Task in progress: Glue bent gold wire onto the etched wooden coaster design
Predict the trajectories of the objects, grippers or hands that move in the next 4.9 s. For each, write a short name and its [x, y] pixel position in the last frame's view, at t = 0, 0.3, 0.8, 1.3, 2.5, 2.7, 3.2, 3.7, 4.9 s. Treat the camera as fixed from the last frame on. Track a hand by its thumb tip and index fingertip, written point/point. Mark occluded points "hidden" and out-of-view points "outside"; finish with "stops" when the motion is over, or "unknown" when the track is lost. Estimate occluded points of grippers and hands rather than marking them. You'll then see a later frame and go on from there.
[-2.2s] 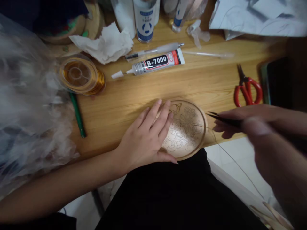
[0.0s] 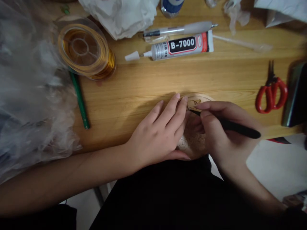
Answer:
black tweezers: [224, 124] [225, 123] [217, 131] [207, 136] [213, 133] [214, 132] [222, 128] stops
left hand: [194, 156]/[188, 111] [194, 153]/[187, 114] [193, 153]/[188, 113] [192, 150]/[188, 113] [190, 150]/[186, 111] [190, 151]/[186, 111] [187, 148]/[187, 111] [187, 147]/[186, 111] [188, 145]/[186, 111]
right hand: [204, 109]/[198, 107] [205, 110]/[198, 110] [199, 121]/[192, 116] [193, 127]/[185, 124] [196, 124]/[190, 124] [197, 122]/[194, 123] [203, 121]/[204, 116] [201, 120]/[200, 117] [199, 121]/[198, 111]

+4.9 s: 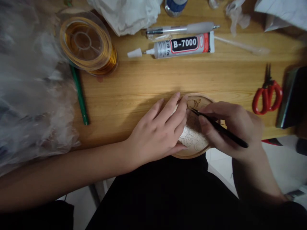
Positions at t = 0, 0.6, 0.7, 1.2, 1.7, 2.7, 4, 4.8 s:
black tweezers: [219, 127] [218, 127] [218, 127] [216, 129] [210, 132] [213, 130] [215, 128] [233, 130]
right hand: [199, 120]/[198, 110] [196, 120]/[200, 109] [197, 119]/[202, 109] [199, 116]/[200, 111] [194, 121]/[193, 114] [195, 122]/[192, 118] [198, 117]/[207, 113] [207, 127]/[209, 117]

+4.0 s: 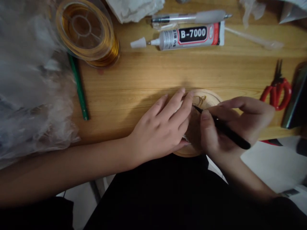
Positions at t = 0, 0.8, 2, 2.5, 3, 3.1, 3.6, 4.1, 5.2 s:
black tweezers: [222, 127] [241, 128] [233, 147] [237, 145] [212, 137] [210, 137] [202, 132] [203, 132] hidden
round etched wooden coaster: [196, 123] [197, 123] [199, 127] [197, 127] [199, 127] [199, 127] [200, 126] [201, 127] [199, 128]
right hand: [204, 114]/[215, 110] [213, 125]/[216, 114] [220, 141]/[219, 139] [218, 142]/[223, 135] [197, 141]/[202, 126] [195, 139]/[200, 126] [192, 136]/[195, 124] [192, 135]/[196, 124] [243, 126]/[242, 125]

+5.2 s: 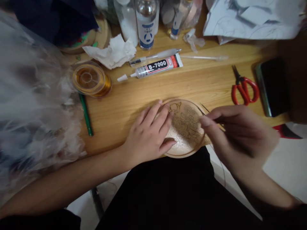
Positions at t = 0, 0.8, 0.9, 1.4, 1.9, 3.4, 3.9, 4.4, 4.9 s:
black tweezers: hidden [202, 119] [201, 118] [200, 116] [200, 115] [205, 131] [196, 128] [203, 126] [197, 117]
left hand: [175, 137]/[172, 114] [175, 138]/[172, 114] [174, 138]/[172, 114] [174, 137]/[171, 116] [174, 137]/[171, 116] [192, 159]/[170, 115] [193, 164]/[171, 115] [192, 158]/[172, 115] [191, 156]/[173, 115]
right hand: [200, 119]/[201, 119] [183, 106]/[182, 105] [183, 106]/[182, 105] [183, 105]/[181, 103] [183, 106]/[179, 104] [185, 120]/[184, 116] [187, 120]/[185, 117] [184, 113]/[178, 114] [178, 109]/[176, 108]

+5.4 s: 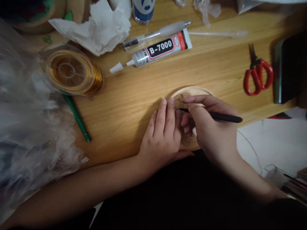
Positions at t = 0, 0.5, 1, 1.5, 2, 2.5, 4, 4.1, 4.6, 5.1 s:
black tweezers: [211, 115] [207, 119] [199, 127] [204, 123] [196, 130] [201, 127] [203, 125] [203, 125] [208, 128] [237, 112]
left hand: [202, 151]/[179, 111] [202, 150]/[183, 109] [200, 147]/[182, 109] [201, 150]/[181, 110] [198, 147]/[180, 111] [200, 150]/[178, 110] [201, 154]/[177, 112] [201, 153]/[177, 111] [195, 153]/[177, 111] [194, 153]/[177, 110]
right hand: [188, 107]/[184, 103] [187, 108]/[182, 103] [180, 113]/[178, 113] [184, 110]/[184, 117] [179, 119]/[175, 106] [184, 119]/[176, 110] [183, 118]/[173, 110] [183, 119]/[172, 114] [182, 127]/[184, 128] [211, 103]/[207, 97]

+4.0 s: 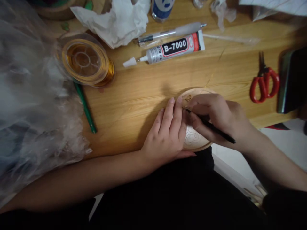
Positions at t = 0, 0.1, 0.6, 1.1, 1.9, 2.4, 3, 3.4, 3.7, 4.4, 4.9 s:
black tweezers: [211, 127] [211, 126] [216, 129] [246, 116] [255, 109] [224, 103] [217, 102] [253, 109] [228, 115] [229, 108] [230, 104]
round etched wooden coaster: [196, 119] [196, 121] [195, 123] [194, 123] [193, 126] [195, 126] stops
thin bent gold wire: [186, 105] [186, 105] [186, 107] [187, 104] [193, 105] [193, 106] [192, 105] [191, 105] [193, 106] [193, 107] [196, 105]
left hand: [203, 155]/[183, 112] [203, 154]/[183, 111] [196, 154]/[184, 111] [195, 154]/[184, 110] [180, 155]/[186, 111] [182, 155]/[187, 111] [183, 154]/[188, 111] stops
right hand: [190, 118]/[183, 109] [191, 119]/[181, 113] [190, 126]/[190, 128] [220, 106]/[217, 99] [247, 95]/[237, 97] [214, 97]/[208, 97] [204, 97]/[202, 97] [219, 110]/[215, 95] [211, 119]/[200, 114] [212, 116]/[202, 113] [213, 113]/[198, 112]

